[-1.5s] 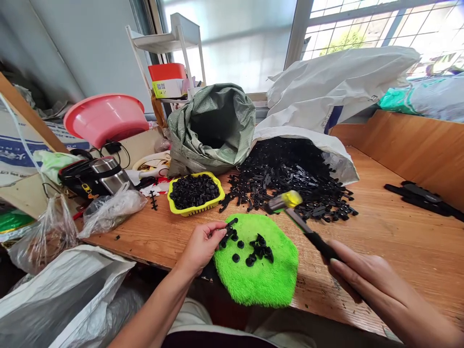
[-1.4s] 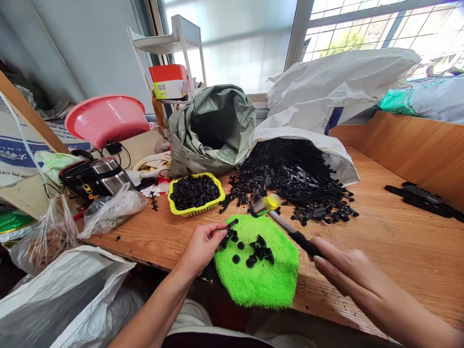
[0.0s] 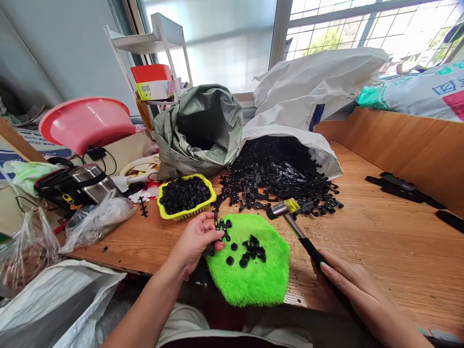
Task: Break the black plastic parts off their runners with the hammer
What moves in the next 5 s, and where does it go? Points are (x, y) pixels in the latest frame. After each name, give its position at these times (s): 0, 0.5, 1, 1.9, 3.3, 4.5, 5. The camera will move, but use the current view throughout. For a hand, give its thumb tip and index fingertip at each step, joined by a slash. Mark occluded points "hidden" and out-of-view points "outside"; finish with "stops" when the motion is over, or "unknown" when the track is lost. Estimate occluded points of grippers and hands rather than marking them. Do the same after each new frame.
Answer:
hammer with yellow tip and black grip: (310, 248) (308, 256) (292, 251) (275, 254) (282, 268) (330, 264) (328, 268)
black plastic runner: (221, 228) (225, 231) (225, 233) (223, 229) (218, 270) (220, 230) (229, 240)
left hand: (228, 231)/(217, 218) (233, 233)/(223, 222) (234, 234)/(221, 224) (230, 232)/(219, 224) (220, 262)/(226, 261) (226, 237)/(217, 233) (240, 242)/(222, 237)
right hand: (327, 277)/(305, 256) (325, 275)/(303, 257) (306, 269)/(289, 264) (295, 266)/(286, 263) (302, 287)/(289, 284) (331, 263)/(321, 274) (329, 270)/(316, 279)

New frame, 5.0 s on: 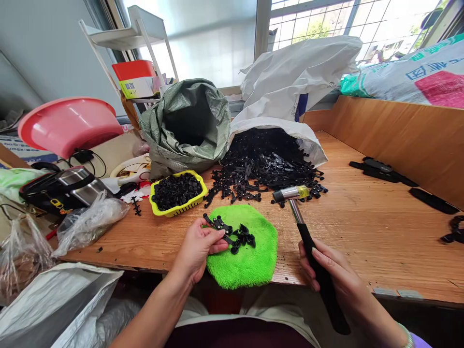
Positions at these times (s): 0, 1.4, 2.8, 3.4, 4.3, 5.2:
hammer with yellow tip and black grip: (310, 246) (286, 256) (329, 244) stops
left hand: (229, 230)/(213, 227) (218, 234)/(205, 231) unknown
right hand: (311, 247)/(300, 256) (308, 280)/(293, 268) (332, 245)/(319, 249) (332, 247)/(319, 251) (330, 246)/(317, 250) (329, 245)/(317, 251)

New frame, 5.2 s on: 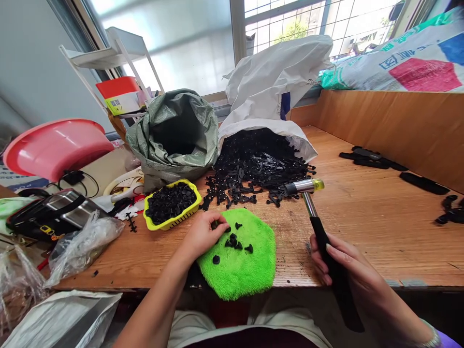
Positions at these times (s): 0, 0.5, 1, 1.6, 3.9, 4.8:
black plastic runner: hidden hidden hidden hidden (177, 253) (192, 223)
left hand: (227, 226)/(228, 231) (229, 243)/(227, 246) (227, 242)/(228, 247) (213, 200)/(216, 204) (167, 256)/(178, 250) (196, 223)/(196, 217)

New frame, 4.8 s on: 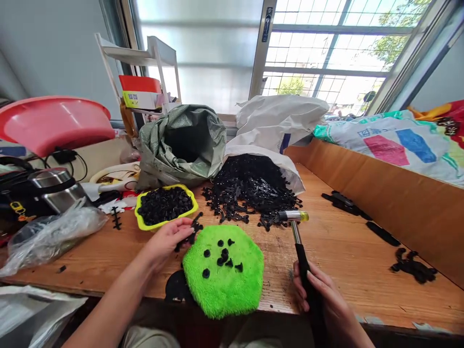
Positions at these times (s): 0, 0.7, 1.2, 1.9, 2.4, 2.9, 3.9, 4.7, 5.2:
hammer with yellow tip and black grip: (302, 265) (300, 263) (293, 262) (263, 247) (262, 246) (270, 248) (253, 256) (259, 253) (250, 254)
black plastic runner: (190, 231) (213, 235) (215, 236) (212, 237) (211, 234) (202, 237) stops
left hand: (196, 232)/(194, 226) (215, 234)/(219, 233) (215, 235)/(218, 233) (215, 235)/(220, 231) (212, 232)/(215, 230) (206, 238)/(198, 231) (208, 240)/(203, 230) stops
right hand: (305, 271)/(295, 275) (302, 272)/(294, 276) (296, 271)/(289, 274) (267, 258)/(265, 265) (267, 256)/(266, 264) (276, 259)/(266, 255) (260, 271)/(258, 277) (271, 265)/(258, 262) (260, 266)/(258, 273)

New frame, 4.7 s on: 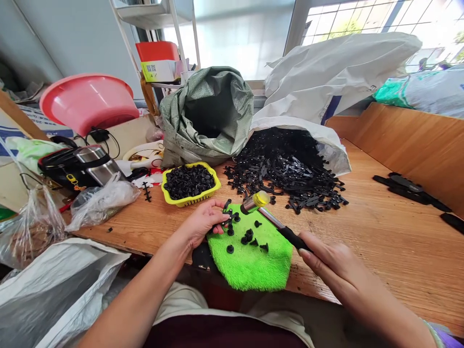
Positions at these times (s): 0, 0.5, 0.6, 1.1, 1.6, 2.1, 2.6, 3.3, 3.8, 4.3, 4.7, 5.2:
hammer with yellow tip and black grip: (291, 237) (280, 236) (276, 240) (282, 233) (281, 238) (288, 232) (279, 241) (272, 243) (271, 242) (314, 255) (316, 259) (307, 255)
black plastic runner: (228, 215) (228, 214) (227, 215) (227, 213) (227, 214) (227, 214) (227, 213) (225, 210) (226, 211) (216, 254) stops
left hand: (234, 216)/(227, 208) (234, 217)/(227, 209) (235, 217)/(227, 208) (234, 217)/(226, 209) (233, 215)/(225, 210) (233, 215)/(225, 210) (233, 216)/(226, 209) (232, 216)/(225, 206) (231, 216)/(225, 209) (222, 249)/(225, 243) stops
right hand: (308, 252)/(289, 245) (292, 250)/(288, 256) (290, 250)/(289, 257) (294, 249)/(286, 255) (291, 252)/(283, 256) (291, 249)/(286, 251) (289, 253)/(288, 259) (287, 255)/(288, 263) (284, 253)/(285, 260) (332, 278)/(316, 276) (339, 281)/(319, 278) (323, 275)/(303, 269)

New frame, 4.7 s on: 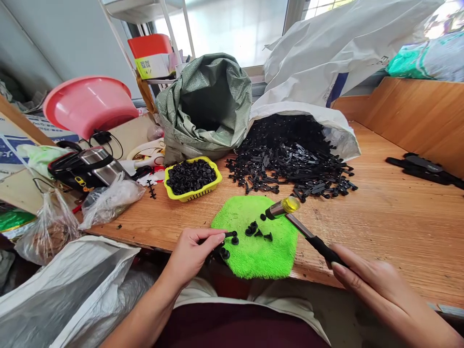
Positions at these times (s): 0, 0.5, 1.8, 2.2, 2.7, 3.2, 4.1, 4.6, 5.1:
hammer with yellow tip and black grip: (321, 246) (310, 242) (349, 243) (349, 246) (345, 247) (298, 249) hidden hidden hidden
black plastic runner: (220, 245) (220, 246) (232, 211) (232, 212) (233, 213) (233, 211) (238, 210) (78, 305) hidden
left hand: (224, 238)/(229, 234) (225, 240)/(229, 237) (237, 212)/(228, 207) (240, 213)/(230, 209) (241, 213)/(228, 210) (246, 213)/(226, 210) (234, 216)/(219, 214) unknown
right hand: (344, 268)/(324, 266) (327, 261)/(307, 257) (349, 241)/(338, 254) (348, 245)/(338, 256) (345, 246)/(333, 256) (321, 269)/(317, 274) unknown

